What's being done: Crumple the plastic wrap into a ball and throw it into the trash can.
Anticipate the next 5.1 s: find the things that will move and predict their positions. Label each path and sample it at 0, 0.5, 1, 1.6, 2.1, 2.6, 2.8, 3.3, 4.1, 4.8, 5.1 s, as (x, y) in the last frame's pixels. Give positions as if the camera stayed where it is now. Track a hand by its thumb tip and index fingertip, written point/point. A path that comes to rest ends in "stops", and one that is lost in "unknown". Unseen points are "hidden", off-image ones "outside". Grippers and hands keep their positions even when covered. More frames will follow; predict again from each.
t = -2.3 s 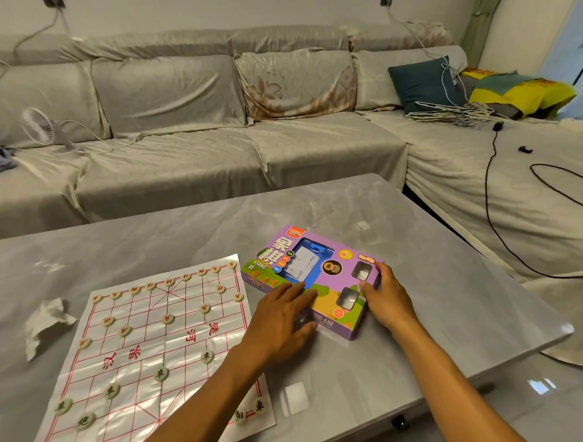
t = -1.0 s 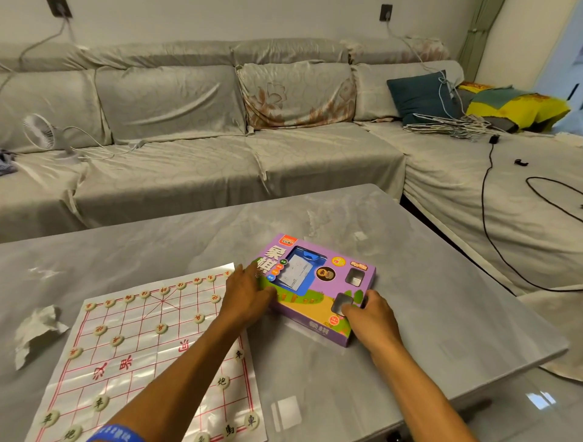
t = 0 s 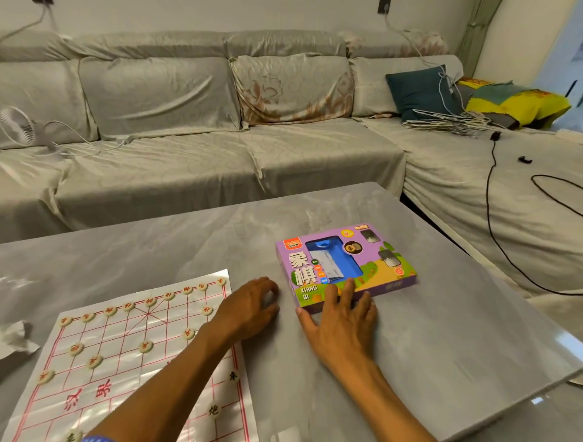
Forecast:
purple xiangqi game box: (346, 264) (351, 217) (351, 202) (351, 203) (345, 207) stops
clear plastic wrap with white paper scrap: (13, 328) (13, 328) (13, 328) (13, 328) (13, 328) (13, 328) (13, 328) (20, 329) (141, 248) (173, 292) (166, 291)
left hand: (282, 301)/(280, 282) (285, 291)/(280, 249) (283, 291)/(281, 249) (283, 292)/(281, 249) (284, 283)/(275, 244) (92, 353)/(73, 308) (13, 379)/outside outside outside (31, 356)/(39, 308) (56, 355)/(35, 304)
right hand: (300, 305)/(331, 281) (323, 248)/(341, 235) (328, 228)/(345, 217) (326, 231)/(346, 213) (299, 272)/(320, 251) (262, 312)/(276, 288) (202, 329)/(219, 298) (100, 386)/(107, 349) (97, 325)/(111, 325) (66, 360)/(49, 319) (84, 332)/(72, 328)

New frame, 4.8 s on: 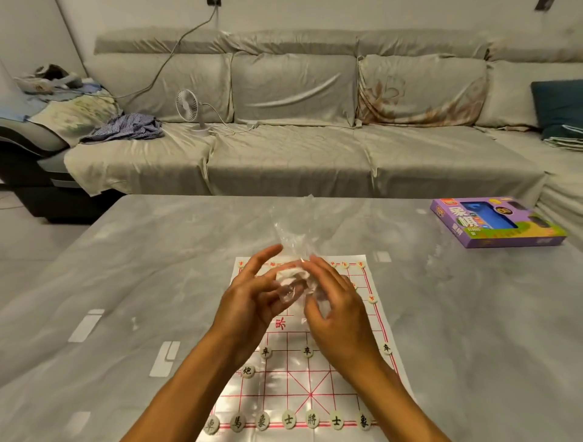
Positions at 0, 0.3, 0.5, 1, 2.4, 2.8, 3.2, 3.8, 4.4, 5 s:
clear plastic wrap with white paper scrap: (295, 264) (290, 262) (284, 257) (306, 286) (291, 267) (65, 332) outside outside outside hidden
left hand: (285, 281)/(289, 249) (311, 285)/(280, 246) (301, 276)/(281, 250) (300, 276)/(306, 262) (264, 270)/(274, 256) outside outside outside outside outside
right hand: (302, 292)/(298, 259) (319, 275)/(314, 269) (309, 291)/(296, 278) (323, 272)/(301, 271) (260, 311)/(270, 262) outside outside outside outside outside

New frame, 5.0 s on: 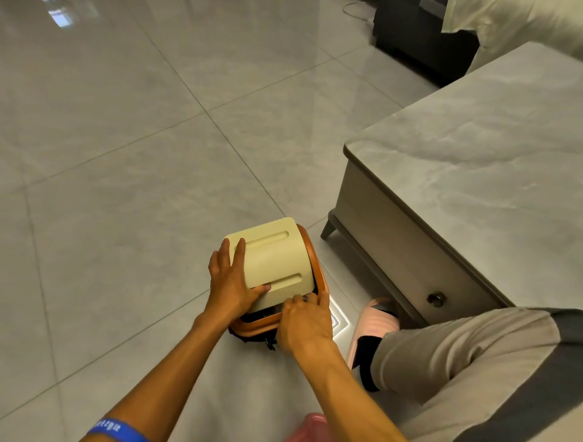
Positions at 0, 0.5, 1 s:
cream trash can swing lid: (269, 262) (279, 273) (287, 269)
left hand: (270, 284)/(238, 238) (283, 286)/(242, 252) (298, 285)/(249, 255)
right hand: (289, 324)/(294, 309) (308, 337)/(313, 315) (305, 306)/(316, 284)

